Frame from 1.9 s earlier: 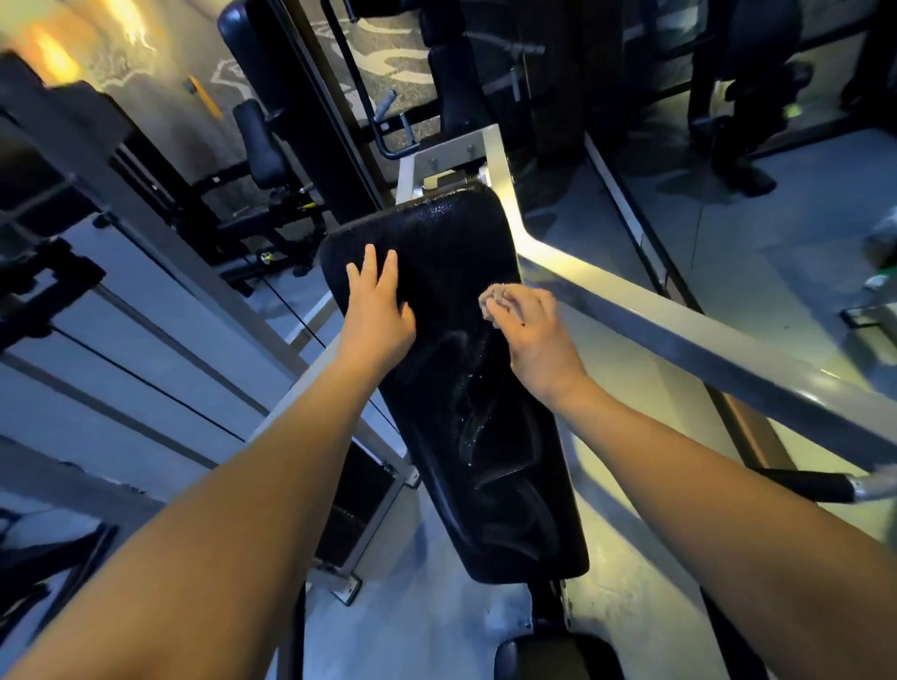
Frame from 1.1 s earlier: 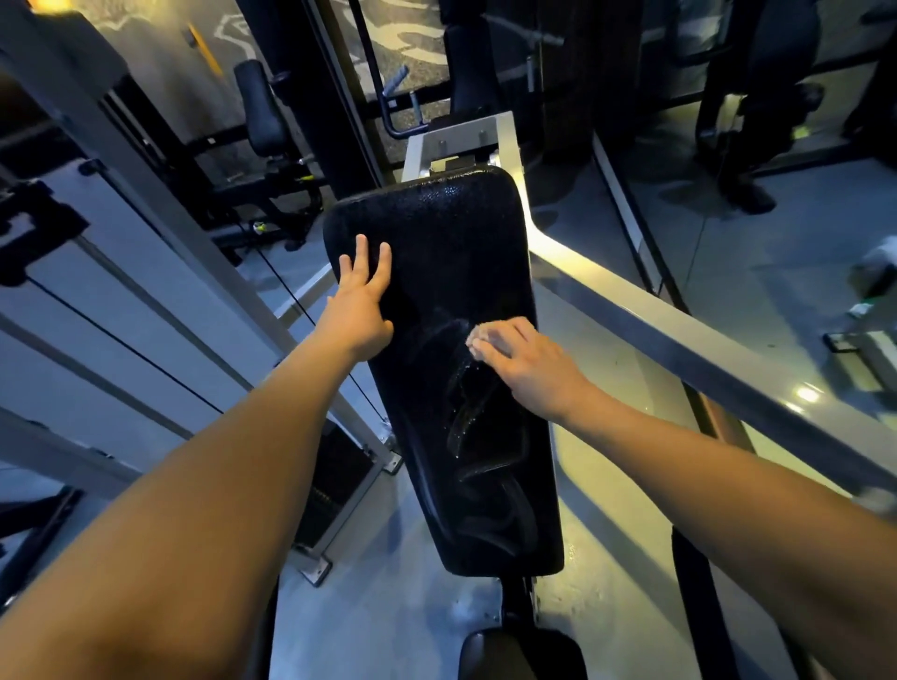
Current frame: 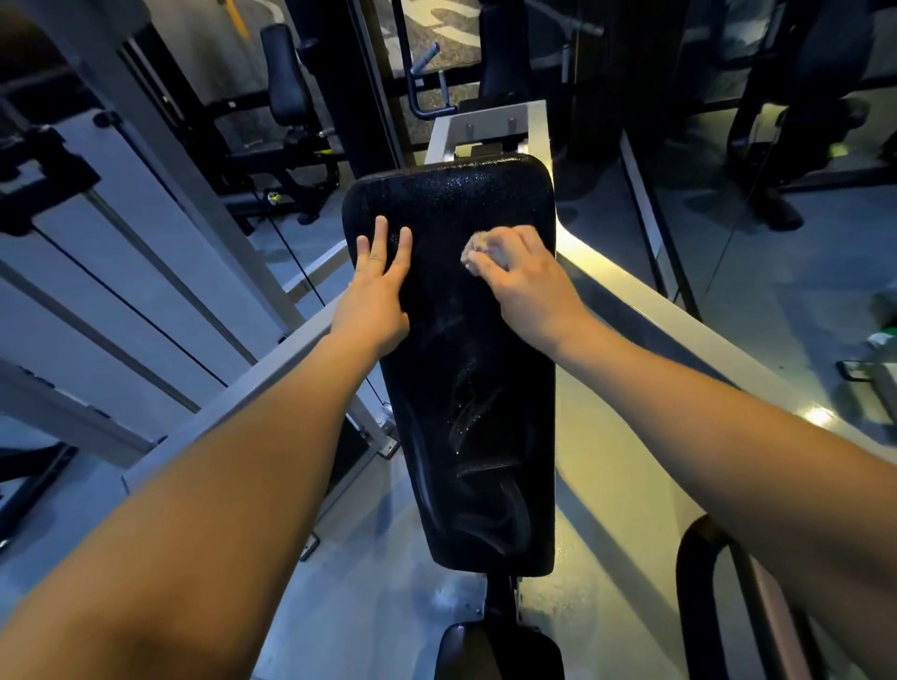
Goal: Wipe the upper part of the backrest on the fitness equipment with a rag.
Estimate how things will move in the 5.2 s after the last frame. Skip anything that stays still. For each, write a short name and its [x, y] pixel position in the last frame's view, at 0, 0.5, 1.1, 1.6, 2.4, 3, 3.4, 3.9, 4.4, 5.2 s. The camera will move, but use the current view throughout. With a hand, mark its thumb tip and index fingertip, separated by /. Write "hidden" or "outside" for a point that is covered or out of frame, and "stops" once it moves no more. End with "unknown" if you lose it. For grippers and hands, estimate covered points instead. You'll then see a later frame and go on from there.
small grey rag: [475, 251] [463, 274] [448, 263] [439, 260] [448, 294] [417, 284] [420, 365] [403, 370] [390, 316] [423, 365]
left hand: [390, 310]/[403, 225] [386, 313]/[403, 228] [380, 314]/[403, 229] [382, 314]/[401, 231] [381, 308]/[397, 235] [348, 334]/[368, 267] [340, 334]/[370, 270] [329, 337]/[372, 273] [335, 337]/[373, 274] [349, 340]/[371, 271]
right hand: [497, 269]/[485, 258] [476, 288]/[470, 281] [469, 278]/[454, 262] [457, 271]/[447, 257] [459, 294]/[461, 302] [439, 298]/[426, 291] [429, 366]/[433, 367] [409, 377]/[405, 374] [397, 325]/[396, 317] [429, 379]/[423, 370]

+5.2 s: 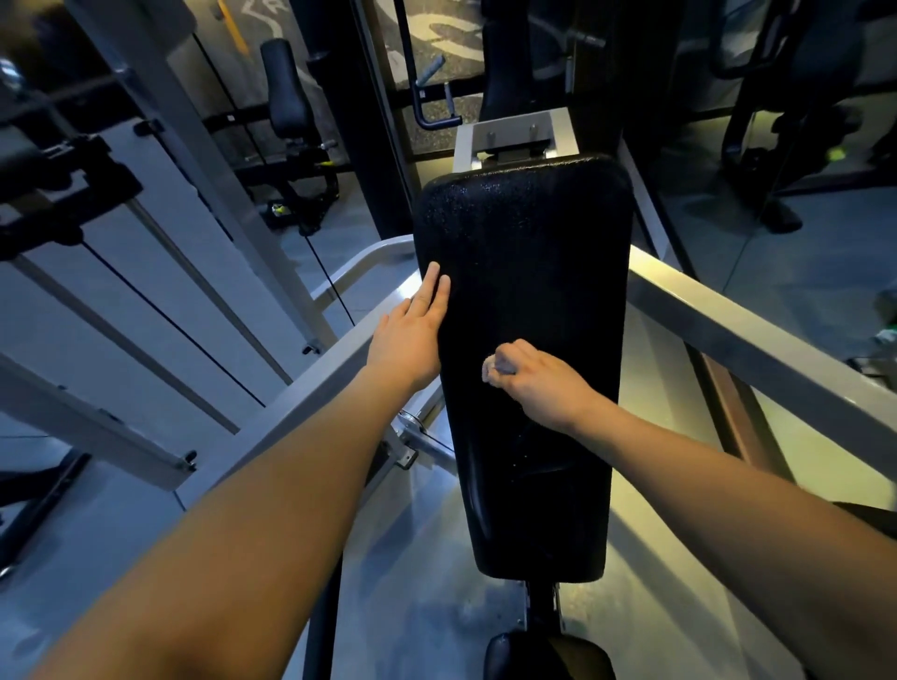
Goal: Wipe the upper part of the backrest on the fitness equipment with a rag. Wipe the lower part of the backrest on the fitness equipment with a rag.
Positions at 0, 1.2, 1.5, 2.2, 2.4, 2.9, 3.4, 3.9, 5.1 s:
small grey rag: [495, 367] [581, 271] [584, 389] [596, 390] [604, 423] [619, 432] [624, 436] [649, 481] [648, 502]
left hand: [420, 344]/[443, 273] [495, 357]/[498, 284] [497, 362]/[499, 285] [509, 394]/[526, 320] [511, 393]/[525, 320] [513, 399]/[529, 320] [513, 399]/[525, 321] [674, 514]/[648, 482] [642, 501]/[649, 488]
right hand: [504, 381]/[492, 373] [603, 288]/[581, 286] [606, 410]/[584, 398] [618, 422]/[591, 396] [628, 445]/[597, 429] [631, 439]/[616, 422] [634, 431]/[612, 429] [659, 481]/[638, 471] [658, 466]/[650, 456]

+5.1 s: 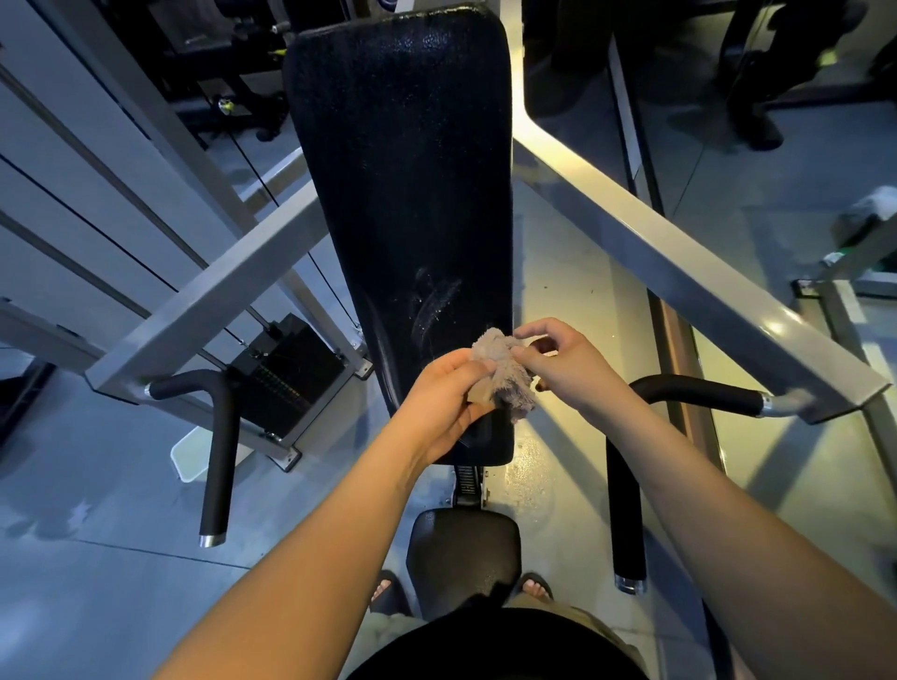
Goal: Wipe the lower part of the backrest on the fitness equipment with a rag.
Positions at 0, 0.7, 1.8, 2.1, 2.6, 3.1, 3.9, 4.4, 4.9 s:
small grey rag: [500, 373] [414, 321] [436, 246] [444, 285] [459, 172] [452, 317] [441, 285] [436, 266] [456, 251]
left hand: [489, 370]/[503, 361] [407, 322]/[408, 321] [453, 272]/[450, 247] [452, 317]/[455, 295] [472, 210]/[471, 188] [455, 336]/[460, 333] [443, 289]/[444, 279] [450, 290]/[449, 274] [465, 280]/[472, 261]
right hand: [513, 342]/[511, 334] [504, 276]/[517, 255] [501, 271]/[512, 247] [501, 271]/[513, 248] [501, 272]/[512, 250] [508, 278]/[514, 246] stops

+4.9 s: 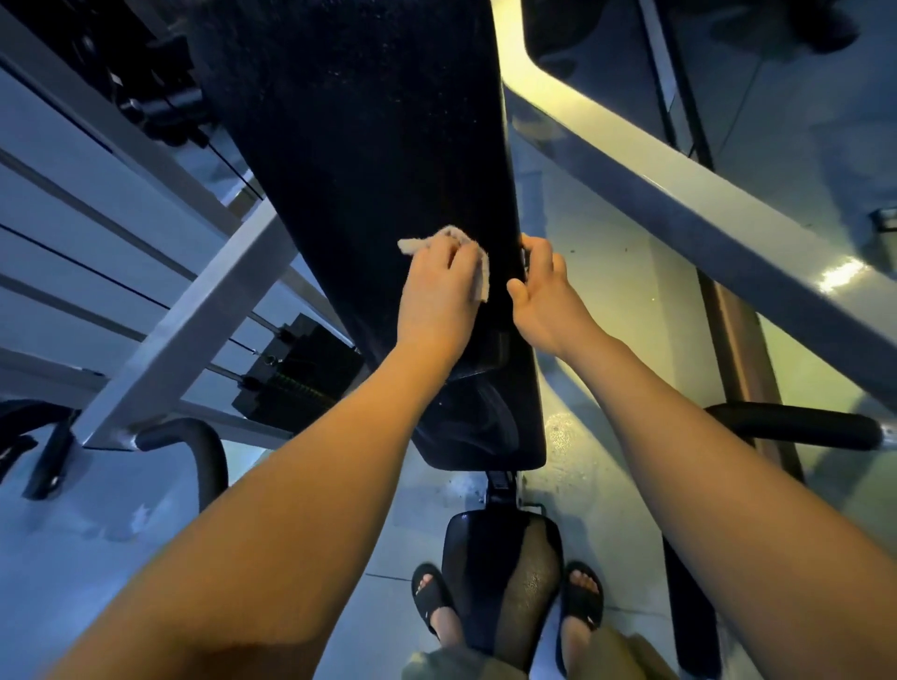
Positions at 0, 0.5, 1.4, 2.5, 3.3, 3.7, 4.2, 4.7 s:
small grey rag: [450, 252] [343, 228] [427, 387] [380, 328] [367, 267] [367, 354] [352, 339] [403, 357]
left hand: [464, 288]/[471, 263] [346, 223]/[334, 221] [415, 390]/[419, 381] [333, 364]/[322, 330] [348, 363]/[336, 307] [301, 385]/[298, 352] [300, 361]/[303, 338] [322, 348]/[317, 308]
right hand: [518, 282]/[523, 241] [515, 280]/[523, 237] [472, 345]/[469, 348] [392, 345]/[384, 333] [373, 298]/[359, 286] [382, 372]/[369, 359] [374, 362]/[360, 350] [426, 379]/[403, 361]

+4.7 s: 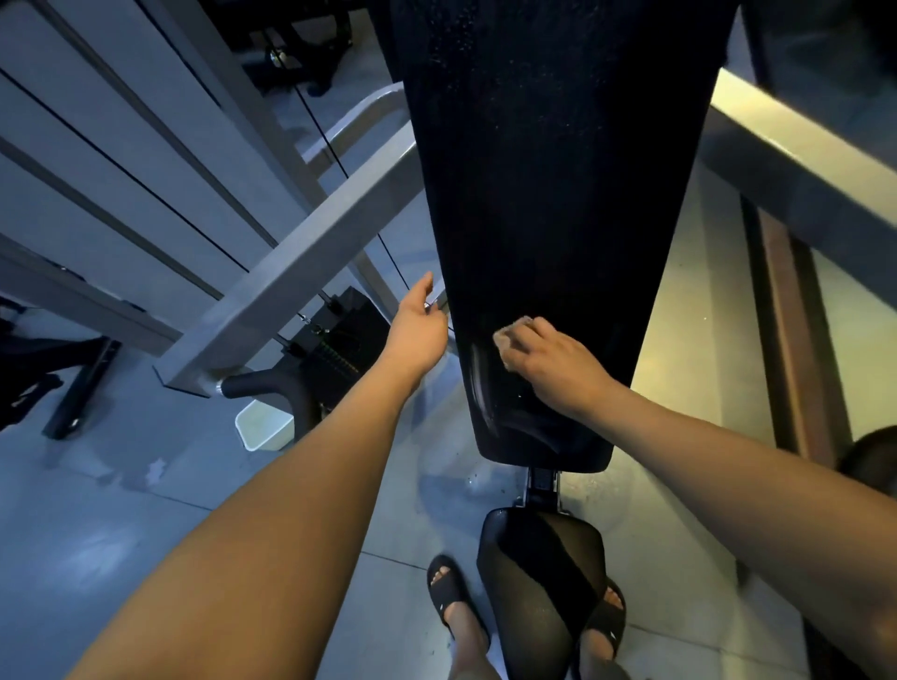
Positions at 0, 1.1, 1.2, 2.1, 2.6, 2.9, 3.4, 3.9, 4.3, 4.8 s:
small grey rag: [510, 336] [560, 281] [575, 266] [631, 252] [717, 179] [673, 278] [689, 241] [716, 151] [682, 243] [660, 332]
left hand: [437, 315]/[432, 274] [488, 289]/[463, 260] [498, 284]/[452, 259] [496, 282]/[436, 277] [518, 234]/[468, 164] [588, 266]/[572, 144] [586, 273]/[566, 151] [590, 272]/[571, 148] [586, 272]/[570, 150] [583, 269]/[565, 155]
right hand: [533, 362]/[509, 341] [578, 323]/[554, 294] [595, 306]/[571, 279] [642, 286]/[633, 262] [724, 196]/[716, 174] [676, 302]/[664, 296] [692, 262]/[676, 263] [725, 183]/[696, 184] [692, 268]/[677, 273] [669, 355]/[649, 358]

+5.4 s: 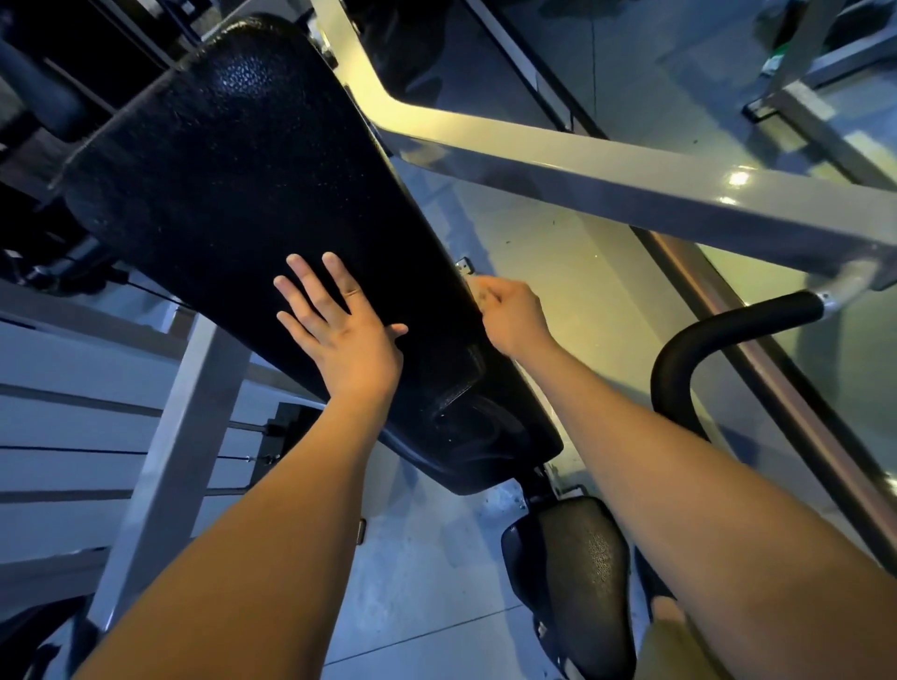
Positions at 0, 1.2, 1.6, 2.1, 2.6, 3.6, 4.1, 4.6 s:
small grey rag: [475, 289] [212, 421] [55, 330] [40, 160] [107, 242] [157, 303] [154, 290] [167, 311]
left hand: [404, 326]/[321, 261] [201, 410]/[221, 414] [41, 326]/[32, 303] [32, 173]/[44, 139] [119, 265]/[100, 232] [156, 309]/[166, 285] [162, 307]/[163, 278] [179, 327]/[177, 309]
right hand: [486, 298]/[463, 296] [240, 408]/[202, 406] [180, 249]/[168, 218] [192, 252]/[167, 220] [195, 247]/[178, 219] [209, 275]/[185, 250] [235, 286]/[207, 266] [234, 287]/[208, 268]

